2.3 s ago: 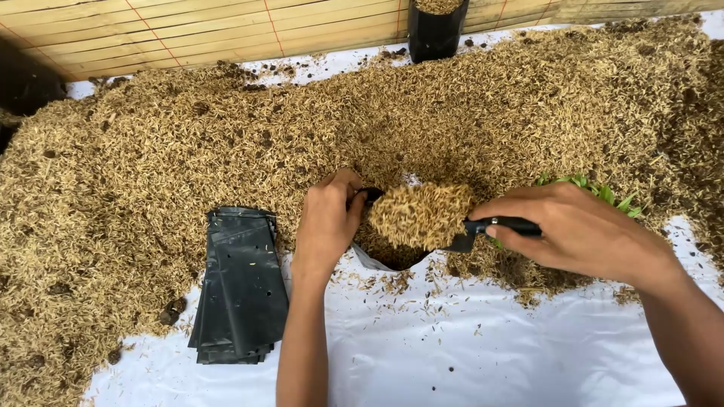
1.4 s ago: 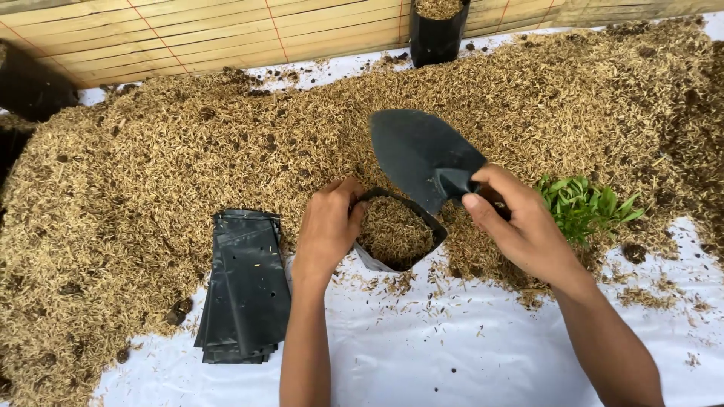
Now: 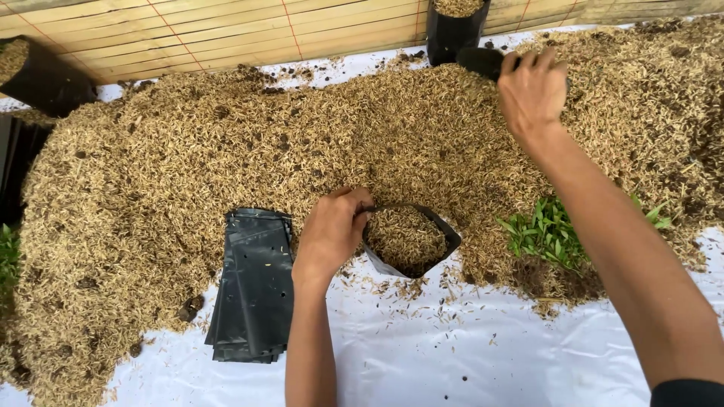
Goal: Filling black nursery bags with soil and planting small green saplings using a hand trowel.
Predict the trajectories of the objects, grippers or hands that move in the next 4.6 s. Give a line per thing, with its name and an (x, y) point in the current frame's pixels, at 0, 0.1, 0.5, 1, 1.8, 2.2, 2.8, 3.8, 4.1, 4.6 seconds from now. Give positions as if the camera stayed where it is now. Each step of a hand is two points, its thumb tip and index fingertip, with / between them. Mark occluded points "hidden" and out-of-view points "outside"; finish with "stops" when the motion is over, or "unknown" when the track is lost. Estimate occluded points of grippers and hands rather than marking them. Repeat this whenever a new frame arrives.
black hand trowel: (493, 64) (474, 75) (455, 141) (446, 76) (542, 64) (481, 99) (523, 101) (461, 135) (476, 131) (456, 186)
right hand: (518, 80)/(527, 57) (501, 89)/(503, 72) (489, 138)/(483, 122) (486, 97)/(479, 56) (568, 64)/(583, 41) (503, 104)/(517, 91) (549, 87)/(597, 107) (483, 143)/(493, 135) (493, 139)/(505, 134) (489, 189)/(489, 178)

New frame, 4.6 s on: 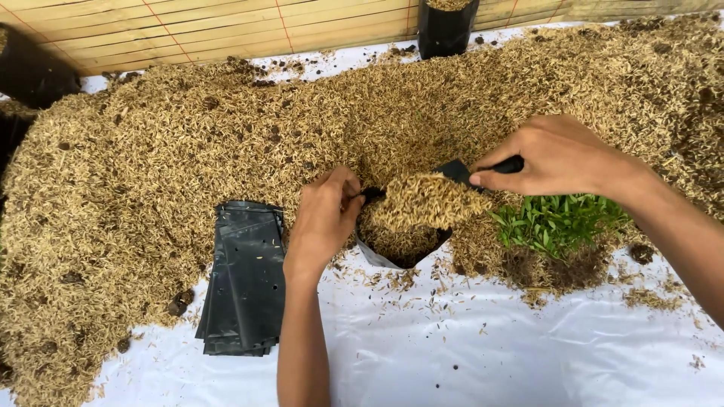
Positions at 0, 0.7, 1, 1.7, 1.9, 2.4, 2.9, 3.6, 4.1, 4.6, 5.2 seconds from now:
black hand trowel: (450, 177) (449, 162) (523, 102) (465, 171) (469, 177) (440, 187) (438, 202) (440, 222) (456, 190) (426, 190) (481, 99)
left hand: (351, 204)/(358, 191) (358, 204)/(361, 192) (369, 224)/(380, 197) (360, 205)/(376, 191) (357, 198)/(364, 181) (359, 197)/(365, 191) (358, 197)/(368, 189) (350, 238)/(372, 182) (359, 231)/(373, 206) (357, 222)/(374, 196) (360, 225)/(369, 195)
right hand: (483, 180)/(483, 170) (483, 160)/(514, 137) (489, 164)/(478, 146) (436, 191)/(431, 192) (431, 199)/(430, 178) (421, 193)/(410, 176) (428, 202)/(419, 178) (427, 231)/(409, 210) (447, 212)/(442, 199) (416, 212)/(408, 202) (514, 104)/(519, 93)

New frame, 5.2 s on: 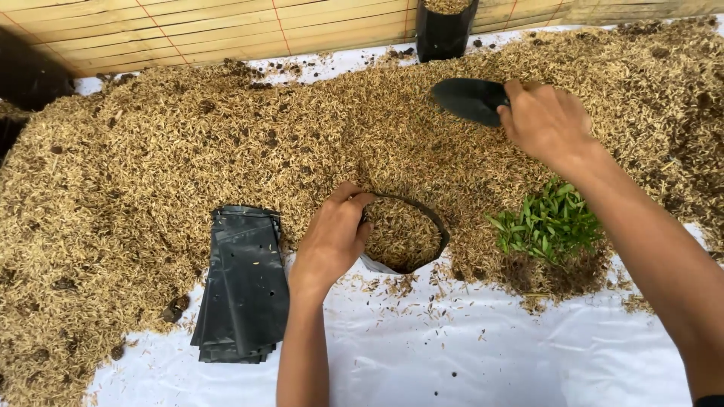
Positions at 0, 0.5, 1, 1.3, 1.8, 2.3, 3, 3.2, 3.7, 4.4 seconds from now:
black hand trowel: (481, 102) (443, 64) (444, 111) (472, 99) (442, 63) (393, 61) (426, 103) (420, 55) (416, 76) (502, 79)
right hand: (514, 106)/(519, 96) (468, 78)/(475, 58) (461, 110)/(472, 108) (496, 93)/(508, 75) (463, 67)/(485, 60) (423, 68)/(420, 50) (459, 99)/(456, 99) (461, 55)/(445, 31) (443, 79)/(443, 73) (541, 60)/(558, 80)

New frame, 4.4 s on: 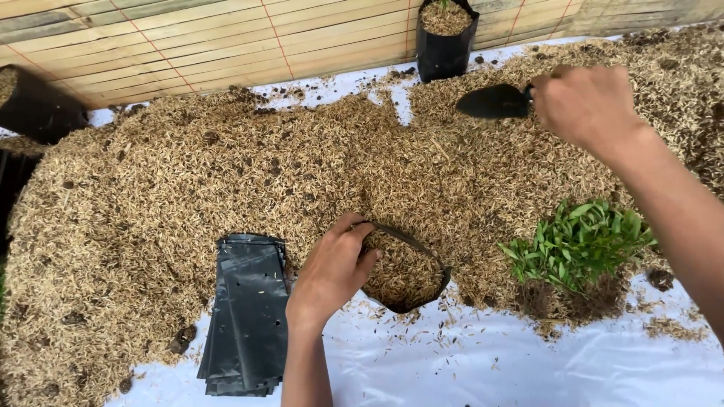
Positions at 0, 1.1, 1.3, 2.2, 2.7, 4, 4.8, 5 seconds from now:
black hand trowel: (506, 102) (459, 145) (452, 145) (459, 140) (451, 205) (480, 153) (443, 158) (440, 161)
left hand: (368, 258)/(369, 237) (374, 258)/(372, 232) (372, 254)/(375, 239) (360, 251)/(371, 235) (359, 239)/(360, 228) (374, 256)/(371, 221) (367, 251)/(371, 234) (366, 254)/(380, 247)
right hand: (544, 83)/(564, 102) (486, 141)/(496, 137) (478, 141)/(482, 138) (474, 142)/(495, 145) (484, 209)/(500, 204) (500, 142)/(520, 138) (461, 154)/(476, 148) (460, 159)/(472, 154)

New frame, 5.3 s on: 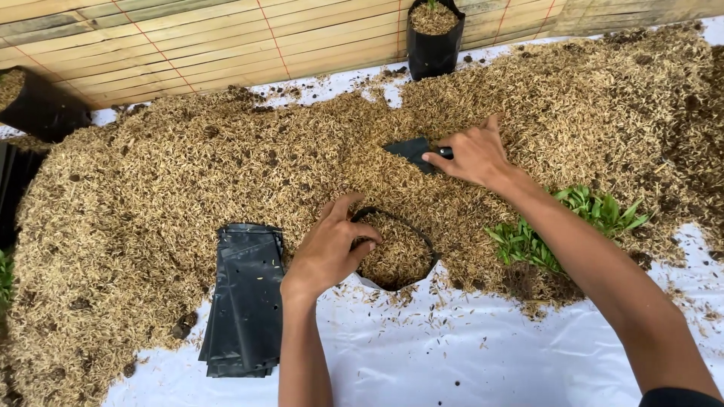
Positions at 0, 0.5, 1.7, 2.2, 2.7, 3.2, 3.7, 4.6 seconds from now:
black hand trowel: (415, 154) (433, 151) (447, 190) (491, 135) (462, 179) (441, 182) stops
left hand: (366, 248)/(381, 240) (357, 230)/(367, 221) (360, 260)/(375, 247) (380, 260)/(386, 255) (386, 260)/(382, 263) (385, 262)/(380, 267) (388, 260)/(368, 279) (508, 276)/(498, 224)
right hand: (431, 154)/(443, 150) (456, 153)/(469, 146) (433, 199)/(422, 187) (478, 163)/(471, 152) (459, 188)/(471, 166) (499, 223)/(498, 213) (511, 265)/(514, 244) (539, 262)/(526, 226)

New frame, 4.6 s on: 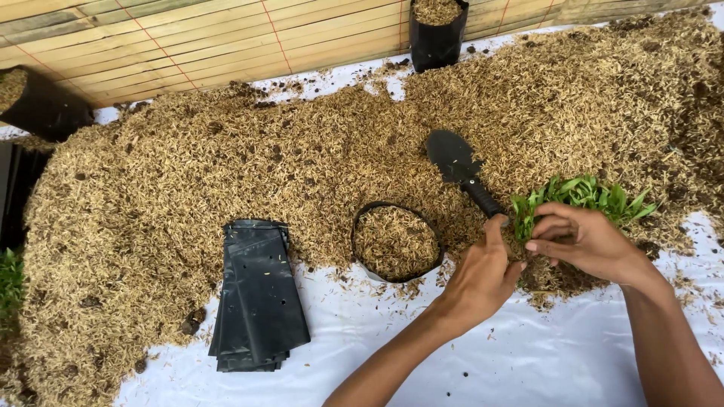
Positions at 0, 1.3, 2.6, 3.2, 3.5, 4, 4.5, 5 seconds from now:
small green sapling: (521, 220) (436, 187) (372, 230) (376, 225) (379, 230) (376, 234) stops
left hand: (507, 266)/(497, 215) (416, 223)/(418, 200) (360, 252)/(364, 240) (376, 246)/(370, 231) stops
right hand: (539, 252)/(525, 217) (445, 215)/(448, 186) (390, 241)/(381, 223) (394, 240)/(389, 225) (394, 241)/(389, 224) (394, 240)/(388, 223) (398, 245)/(385, 206) (397, 248)/(383, 198)

